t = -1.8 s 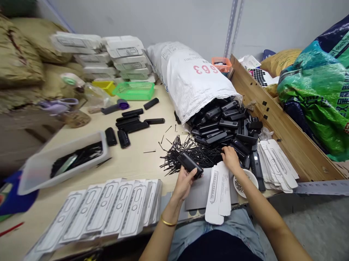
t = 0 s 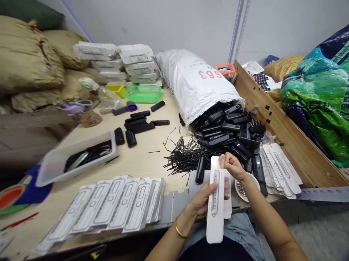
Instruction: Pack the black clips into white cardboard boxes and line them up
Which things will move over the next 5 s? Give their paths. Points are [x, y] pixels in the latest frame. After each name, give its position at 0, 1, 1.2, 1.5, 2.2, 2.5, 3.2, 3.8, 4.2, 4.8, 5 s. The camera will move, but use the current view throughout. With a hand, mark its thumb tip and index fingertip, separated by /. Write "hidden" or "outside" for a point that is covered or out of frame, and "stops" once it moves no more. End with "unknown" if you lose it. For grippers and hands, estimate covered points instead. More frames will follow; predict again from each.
black plastic clip: [201, 170] [201, 170] [202, 167] [204, 163] [209, 154] [201, 165] hidden hidden hidden hidden hidden
white cardboard box: [216, 201] [209, 201] [205, 176] [193, 181] [192, 177] [193, 186] [197, 166] [197, 169] [197, 173] [123, 197] [123, 197]
left hand: [218, 182]/[225, 178] [211, 173]/[198, 162] [204, 175]/[198, 158] [199, 178]/[192, 165] [197, 180]/[193, 168] [201, 183]/[200, 169] [198, 172]/[194, 157] [206, 175]/[197, 160] [207, 173]/[197, 160] [171, 164]/[164, 153] [213, 150]/[213, 139]
right hand: [223, 164]/[227, 164] [213, 166]/[210, 167] [214, 158]/[213, 158] [198, 158]/[196, 160] [221, 150]/[219, 142] [204, 162]/[198, 162] [219, 152]/[218, 154] [201, 167]/[199, 167] [202, 172]/[198, 168] [244, 174]/[243, 176] [247, 183]/[245, 185]

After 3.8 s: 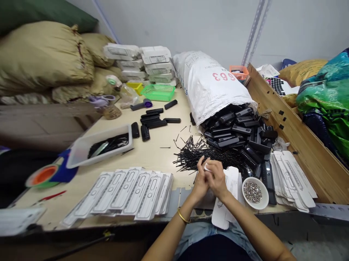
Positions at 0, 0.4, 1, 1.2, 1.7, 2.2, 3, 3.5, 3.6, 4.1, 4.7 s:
white cardboard box: [206, 168] [207, 172] [135, 187] stops
black plastic clip: hidden hidden hidden hidden [206, 160] [203, 164] [203, 165] [204, 166] [204, 166] [201, 170] [208, 156]
white cardboard box: [224, 207] [224, 207] [224, 207] [224, 207] [224, 207] [224, 207] [224, 207] [224, 207] [224, 207] [224, 207] [223, 195]
left hand: [214, 175]/[206, 159] [215, 173]/[206, 160] [181, 160]/[175, 149] [222, 151]/[222, 141] [205, 153]/[205, 151] [198, 160]/[203, 157] [201, 161]/[201, 158] [202, 161]/[202, 160] [203, 161]/[202, 159] [204, 169]/[202, 164] [210, 155]/[206, 152]
right hand: [210, 167]/[208, 166] [210, 172]/[207, 167] [252, 179]/[250, 181] [254, 189]/[251, 190] [235, 171]/[236, 170] [221, 169]/[220, 168] [220, 172]/[216, 173] [221, 173]/[219, 174] [221, 173]/[218, 175] [236, 171]/[235, 170] [235, 175]/[237, 175]

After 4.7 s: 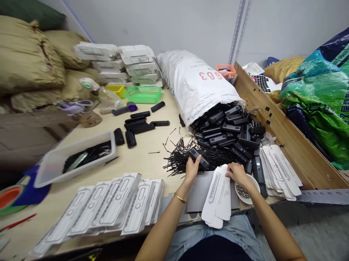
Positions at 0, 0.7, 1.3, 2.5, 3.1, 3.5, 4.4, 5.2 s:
black plastic clip: [198, 158] [198, 151] [198, 151] [198, 149] hidden hidden hidden hidden
white cardboard box: [216, 196] [213, 191] [212, 197] [184, 164] [190, 165] [196, 163] [200, 174] [129, 196]
left hand: [201, 157]/[197, 154] [216, 175]/[214, 163] [214, 178]/[199, 160] [189, 169]/[179, 161] [196, 171]/[188, 160] [199, 170]/[191, 157] [209, 176]/[199, 161] [143, 178]/[128, 171]
right hand: [228, 174]/[229, 174] [221, 162]/[220, 163] [212, 163]/[210, 166] [205, 152]/[203, 148] [209, 160]/[212, 161] [220, 155]/[220, 157] [205, 166]/[202, 166] [234, 169]/[231, 172]

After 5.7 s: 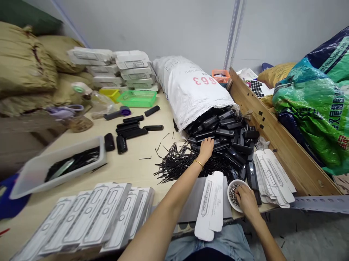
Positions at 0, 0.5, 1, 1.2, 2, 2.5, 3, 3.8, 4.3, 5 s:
black plastic clip: hidden [195, 159] [188, 172] [188, 173] [173, 177] [189, 163] [190, 158] [190, 158] [190, 158] [194, 164]
white cardboard box: [209, 207] [209, 207] [209, 207] [209, 207] [209, 207] [207, 204] [201, 204] [200, 205] [198, 189] [187, 179]
left hand: [212, 146]/[216, 142] [197, 163]/[191, 153] [188, 169]/[190, 165] [189, 170]/[191, 166] [186, 179]/[180, 169] [195, 168]/[185, 157] [206, 180]/[210, 172] [204, 181]/[189, 165] [197, 194]/[192, 174] [189, 184]/[186, 169]
right hand: [239, 193]/[237, 194] [220, 176]/[219, 175] [204, 178]/[202, 179] [204, 176]/[202, 179] [213, 177]/[212, 174] [220, 184]/[219, 181] [215, 169]/[217, 170] [201, 166]/[200, 171] [204, 166]/[199, 166] [198, 162]/[198, 154]

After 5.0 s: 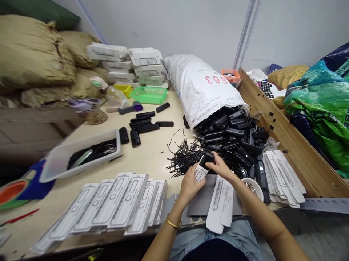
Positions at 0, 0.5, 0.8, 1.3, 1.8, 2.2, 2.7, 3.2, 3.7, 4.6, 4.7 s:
white cardboard box: [200, 174] [202, 167] [210, 171] [204, 174] [209, 176] [183, 176] [125, 198] stops
black plastic clip: hidden hidden hidden hidden hidden hidden hidden hidden [208, 150] [206, 167] [206, 166]
left hand: [202, 178]/[198, 164] [202, 176]/[197, 160] [211, 179]/[207, 160] [212, 178]/[202, 164] [216, 180]/[206, 167] [188, 177]/[180, 167] [142, 177]/[133, 169] [210, 146]/[213, 145] [208, 155]/[210, 146] [206, 163]/[210, 162] [206, 164]/[208, 162]
right hand: [212, 158]/[211, 150] [226, 160]/[225, 162] [212, 165]/[209, 162] [207, 175]/[204, 174] [214, 169]/[211, 167] [215, 175]/[212, 166] [246, 177]/[244, 179] [250, 189]/[247, 190] [240, 173]/[239, 172] [224, 173]/[221, 174] [224, 174]/[220, 176]

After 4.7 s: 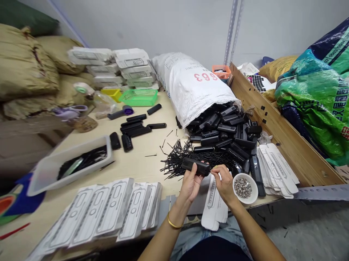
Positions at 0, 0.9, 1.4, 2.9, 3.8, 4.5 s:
black plastic clip: [196, 166] [190, 169] [192, 173] hidden [208, 174] [200, 157]
left hand: [196, 163]/[199, 162] [191, 166]/[191, 163] [191, 168]/[191, 166] [165, 184]/[171, 177] [198, 175]/[204, 175] [201, 168]/[197, 154]
right hand: [214, 172]/[211, 174] [212, 176]/[210, 175] [210, 177]/[206, 180] unknown

